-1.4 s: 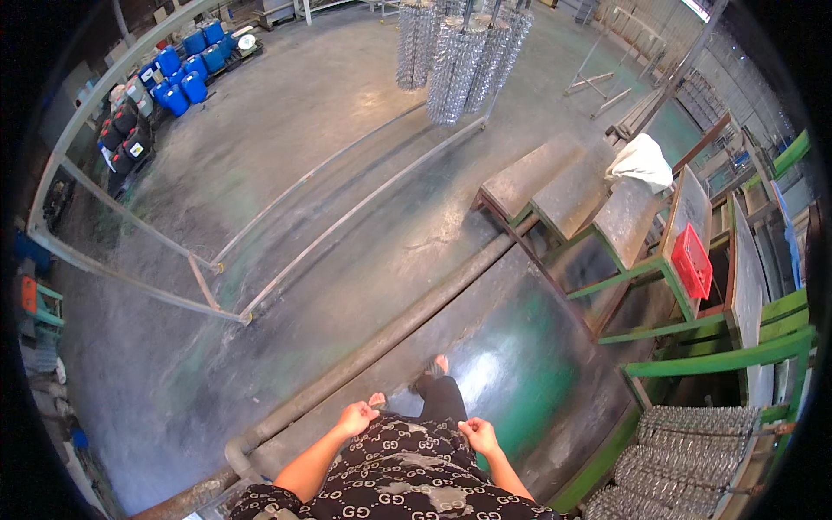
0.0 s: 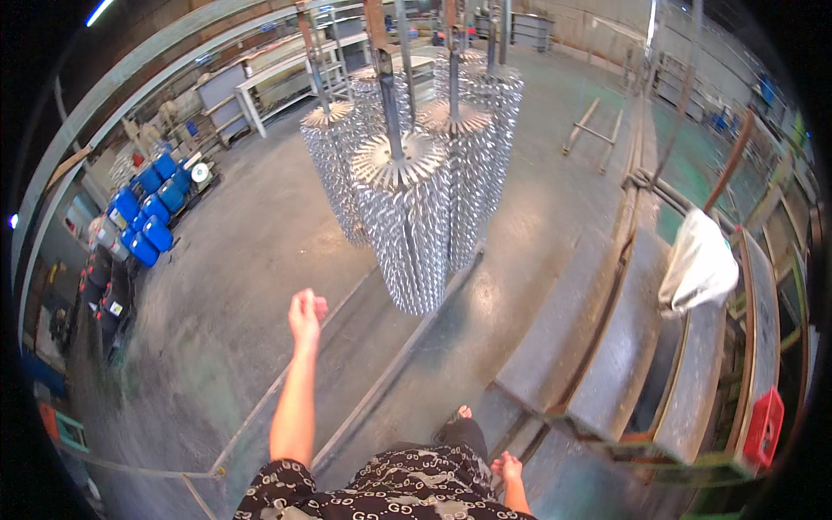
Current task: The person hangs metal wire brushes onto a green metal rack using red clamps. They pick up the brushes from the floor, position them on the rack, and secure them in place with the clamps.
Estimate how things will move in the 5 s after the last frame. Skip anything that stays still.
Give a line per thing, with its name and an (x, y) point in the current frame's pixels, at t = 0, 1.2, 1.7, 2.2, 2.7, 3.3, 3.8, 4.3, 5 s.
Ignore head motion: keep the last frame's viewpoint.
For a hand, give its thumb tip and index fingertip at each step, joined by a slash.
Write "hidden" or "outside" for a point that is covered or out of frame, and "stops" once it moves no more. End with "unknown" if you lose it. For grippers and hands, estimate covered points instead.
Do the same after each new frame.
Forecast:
cylindrical metal wire brush with copper hook: (341, 169) (329, 166) (327, 168) (309, 275) (292, 364) (288, 427) (293, 432) (407, 498) outside
left hand: (311, 294)/(316, 294) (309, 72)/(305, 82) (286, 78)/(282, 94) (268, 165)/(268, 178) (243, 265)/(241, 277) (251, 352)/(243, 362) (264, 417)/(248, 425) outside unknown
right hand: (505, 454)/(503, 458) (461, 428)/(458, 433) (471, 422)/(467, 430) (484, 420)/(476, 431) (501, 449)/(503, 456) outside outside outside outside

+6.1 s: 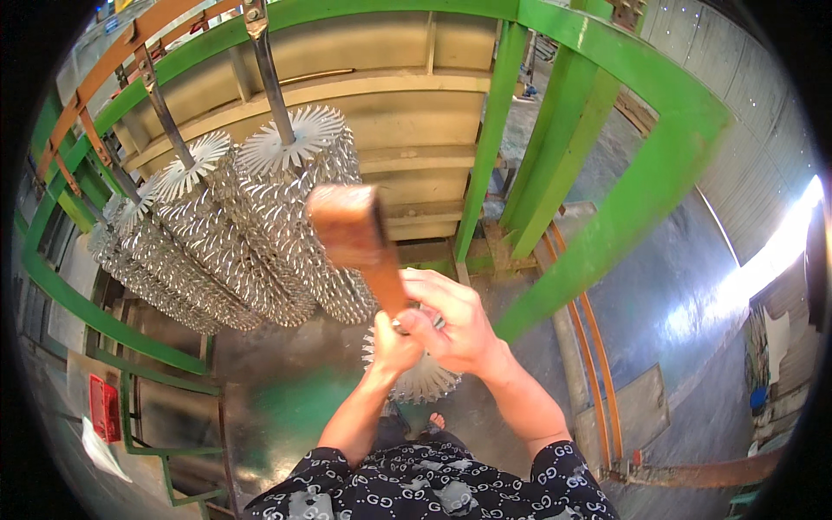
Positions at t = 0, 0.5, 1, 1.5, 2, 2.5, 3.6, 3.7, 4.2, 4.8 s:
cylindrical metal wire brush with copper hook: (416, 373) (435, 266) (442, 220) (445, 192) (441, 192) (428, 185) (233, 217) (247, 206) (291, 198) (264, 180)
left hand: (431, 310)/(426, 308) (456, 185)/(454, 196) (437, 92)/(436, 105) (446, 47)/(443, 62) (450, 68)/(441, 83) (446, 95)/(431, 92) (211, 88)/(217, 73) (213, 72)/(208, 62) (299, 66)/(287, 46) (274, 60)/(264, 27)
right hand: (398, 316)/(395, 286) (442, 116)/(428, 131) (421, 22)/(408, 37) outside outside/(416, 9) outside/(421, 1) (451, 16)/(469, 8) (454, 16)/(472, 7) (473, 31)/(502, 24) (467, 9)/(497, 2)

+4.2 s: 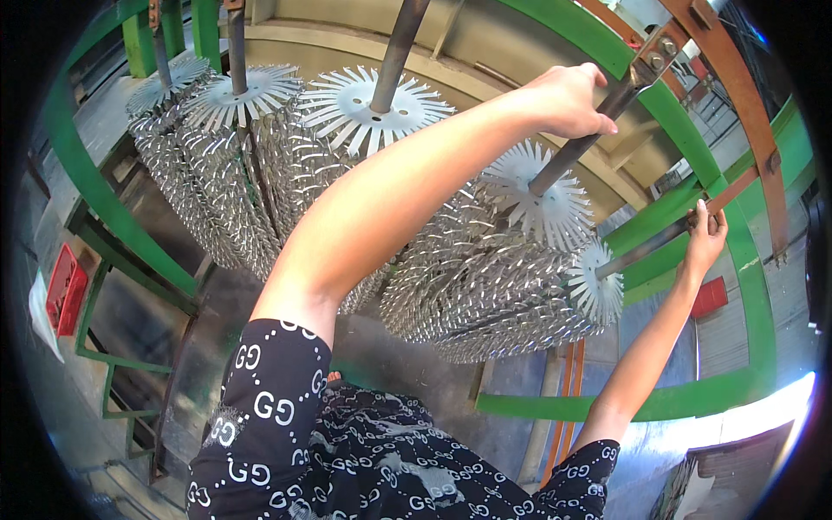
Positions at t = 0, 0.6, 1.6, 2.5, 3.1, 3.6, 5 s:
cylindrical metal wire brush with copper hook: (487, 240) (491, 250) (534, 294) (537, 296) (536, 294) (536, 291) (539, 303)
left hand: (609, 129)/(590, 78) (692, 193)/(683, 115) (640, 240)/(669, 193) (640, 243)/(667, 192) (644, 249)/(647, 216) (662, 258)/(660, 216) (652, 247)/(667, 202)
right hand: (699, 200)/(711, 203) (720, 198)/(729, 198) (720, 167)/(711, 158) (725, 173)/(711, 165) (729, 179)/(721, 165) (739, 194)/(722, 166) unknown

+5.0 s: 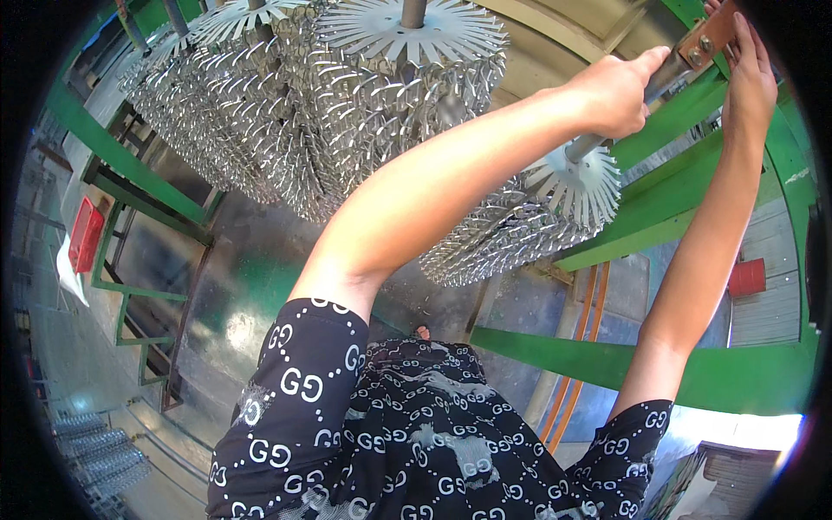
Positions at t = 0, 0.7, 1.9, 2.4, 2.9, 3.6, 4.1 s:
cylindrical metal wire brush with copper hook: (526, 214) (517, 204) (515, 199) (522, 207) (531, 216) (491, 193) (491, 193)
left hand: (638, 110)/(650, 49) (628, 110)/(638, 37) (625, 114)/(630, 65) (646, 124)/(638, 76) (650, 126)/(644, 76) (385, 337)/(387, 334) (384, 383)/(382, 378)

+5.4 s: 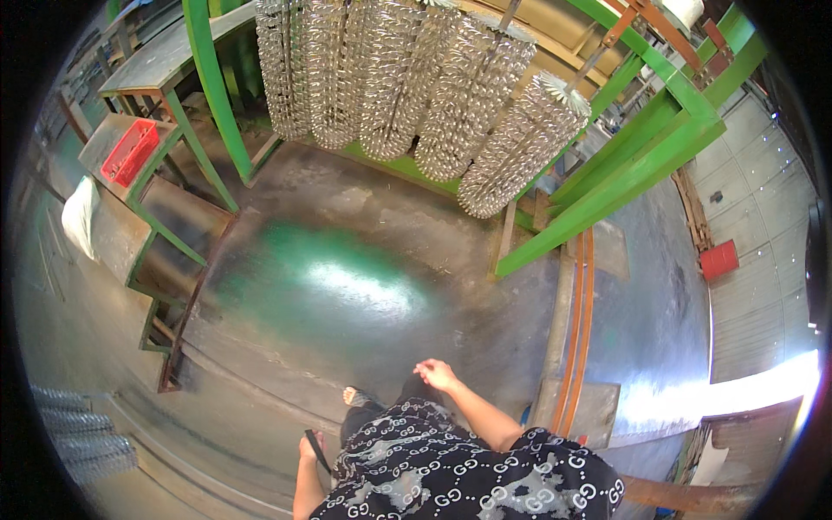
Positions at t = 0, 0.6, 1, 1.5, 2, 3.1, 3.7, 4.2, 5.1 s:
red C-clamp: hidden hidden hidden (118, 172) (118, 172) (119, 171) (115, 149) (102, 184) (96, 186)
left hand: (319, 430)/(318, 429) (264, 393)/(265, 395) (214, 339)/(215, 342) (130, 258)/(130, 259) (119, 189)/(115, 185) (110, 203)/(109, 203) (106, 174)/(106, 173) (98, 190)/(103, 187) (94, 189)/(98, 188)
right hand: (419, 365)/(420, 370) (371, 323)/(382, 332) (263, 224)/(269, 227) (121, 182)/(120, 177) (121, 179)/(118, 177) (122, 176)/(123, 173) (123, 148)/(122, 147) (116, 174)/(121, 168) (113, 173)/(116, 174)

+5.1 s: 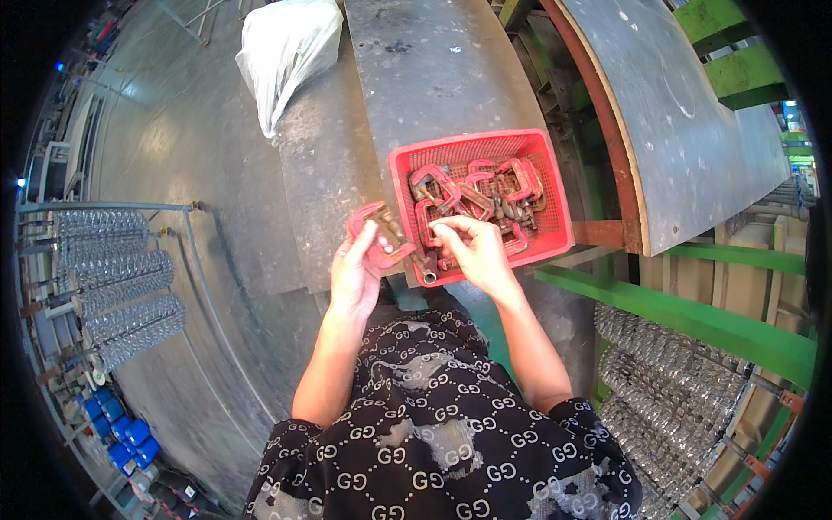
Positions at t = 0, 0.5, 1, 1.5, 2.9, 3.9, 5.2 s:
red C-clamp: (381, 235) (365, 249) (386, 242) (380, 250) (386, 257) (374, 278) (569, 411)
red C-clamp: (426, 222) (432, 223) (405, 237) (389, 243) (388, 252) (384, 273) (566, 406)
red C-clamp: (434, 186) (434, 186) (434, 186) (434, 192) (391, 248) (392, 270) (568, 405)
red C-clamp: (514, 240) (514, 240) (514, 240) (514, 240) (489, 248) (398, 277) (701, 476)
left hand: (367, 225)/(377, 222) (352, 237)/(364, 240) (390, 239)/(396, 233) (390, 255)/(392, 245) (383, 265)/(381, 239) (380, 283)/(390, 241) (572, 411)/(578, 395)
right hand: (437, 238)/(438, 231) (443, 243)/(448, 234) (437, 265)/(438, 241) (442, 199)/(451, 183) (479, 259)/(483, 243) (428, 302)/(435, 286) (688, 483)/(689, 469)

